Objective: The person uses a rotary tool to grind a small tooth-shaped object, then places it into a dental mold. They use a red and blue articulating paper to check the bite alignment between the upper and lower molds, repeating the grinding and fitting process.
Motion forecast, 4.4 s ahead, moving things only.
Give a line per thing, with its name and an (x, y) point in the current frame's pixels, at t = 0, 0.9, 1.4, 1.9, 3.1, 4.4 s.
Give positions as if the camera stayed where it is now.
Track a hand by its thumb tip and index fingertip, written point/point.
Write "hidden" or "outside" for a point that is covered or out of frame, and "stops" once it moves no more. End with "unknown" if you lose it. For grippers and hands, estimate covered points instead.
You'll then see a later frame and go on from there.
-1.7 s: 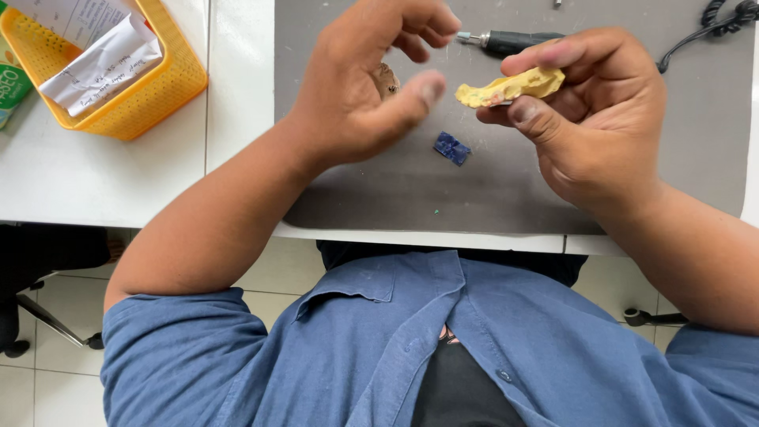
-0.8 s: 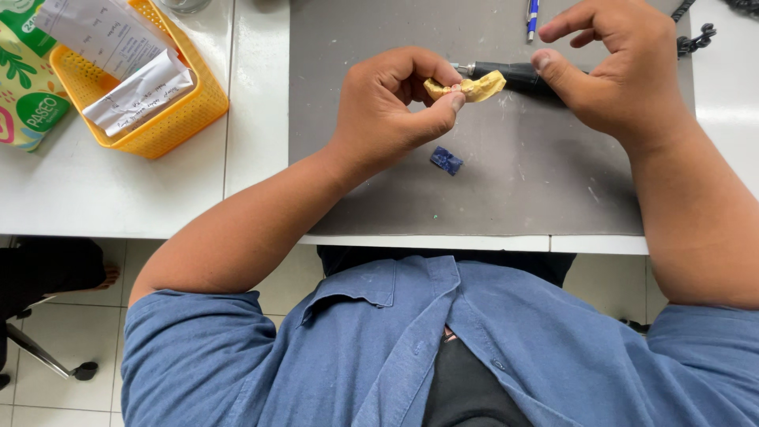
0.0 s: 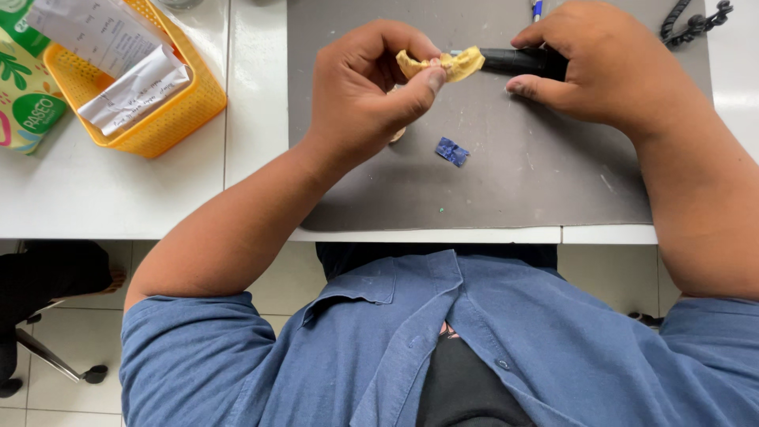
yellow dental mold: (446, 66) (440, 50) (441, 56) (442, 67) (469, 77) (469, 63)
black rotary tool: (528, 62) (532, 52) (532, 43) (540, 29) (525, 87) (538, 111)
small tooth-shaped crown: (434, 62) (427, 44) (431, 52) (431, 63) (437, 69) (473, 114)
left hand: (435, 77)/(432, 63) (432, 54)/(426, 48) (431, 65)/(425, 55) (433, 76)/(428, 63) (435, 78)/(434, 67) (468, 116)/(466, 97)
right hand: (510, 91)/(522, 46) (508, 60)/(517, 39) (495, 65)/(519, 38) (514, 46)/(537, 27) (490, 92)/(493, 72) (483, 123)/(488, 118)

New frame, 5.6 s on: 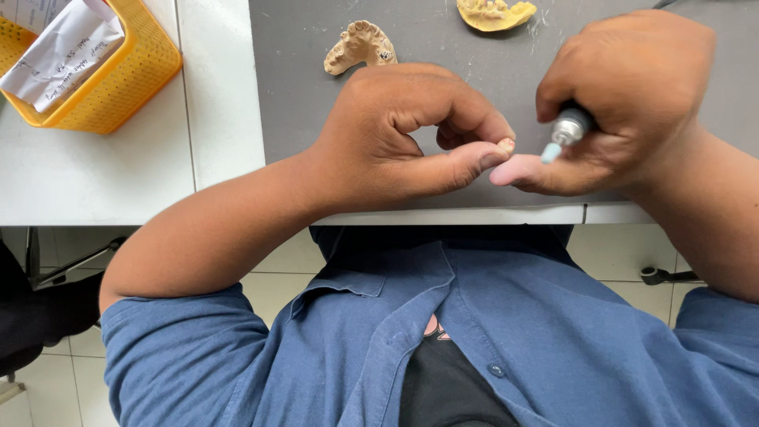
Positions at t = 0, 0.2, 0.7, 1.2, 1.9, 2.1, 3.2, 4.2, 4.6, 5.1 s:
black rotary tool: (581, 113) (601, 145) (581, 144) (598, 137) (583, 101) (548, 106) (537, 105) (534, 108) stops
small tooth-shaped crown: (506, 146) (500, 124) (501, 114) (494, 119) (483, 125) (484, 133) (475, 124) (470, 126) stops
left hand: (493, 156)/(486, 149) (492, 137)/(495, 123) (489, 139)/(492, 115) (493, 140)/(498, 119) (482, 129)/(476, 111) (480, 137)/(475, 119) (469, 132)/(463, 114) (460, 134)/(454, 117) (455, 136)/(447, 120) (456, 139)/(445, 124)
right hand: (489, 167)/(558, 116) (520, 141)/(516, 110) (511, 133)/(515, 112) (510, 130)/(512, 115) (503, 156)/(566, 104) (473, 156)/(544, 108) (463, 148)/(538, 110) (460, 155)/(541, 112) stops

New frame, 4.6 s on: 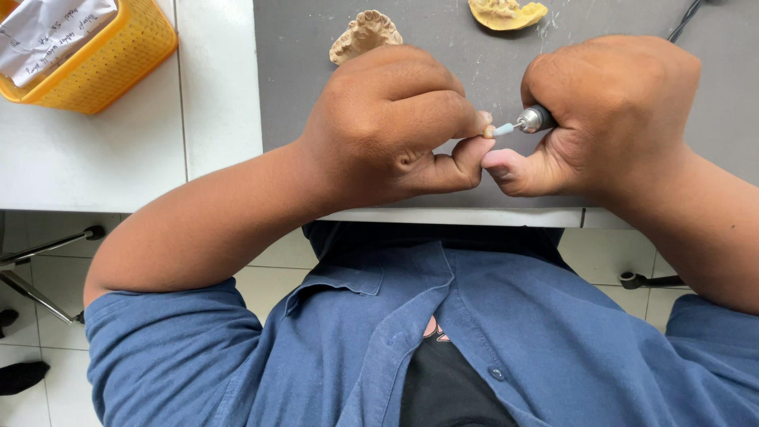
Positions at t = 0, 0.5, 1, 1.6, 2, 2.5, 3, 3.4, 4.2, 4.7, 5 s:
right hand: (473, 155)/(556, 113) (471, 158)/(557, 114) (473, 157)/(557, 112) (476, 160)/(555, 118) (472, 162)/(556, 120) (472, 165)/(555, 114) (471, 171)/(555, 113) (473, 167)/(558, 112) (478, 169)/(563, 116) (474, 175)/(554, 116) (473, 176)/(556, 118)

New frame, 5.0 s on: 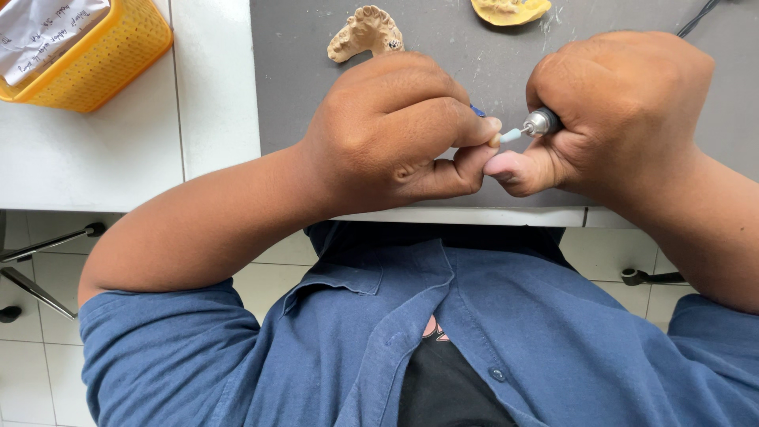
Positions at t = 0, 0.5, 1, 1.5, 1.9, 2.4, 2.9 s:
left hand: (477, 136)/(483, 125) (480, 135)/(479, 131) (488, 135)/(470, 140) (486, 133)/(472, 139) (482, 136)/(481, 132) (475, 139)/(475, 128) (468, 143)/(469, 134)

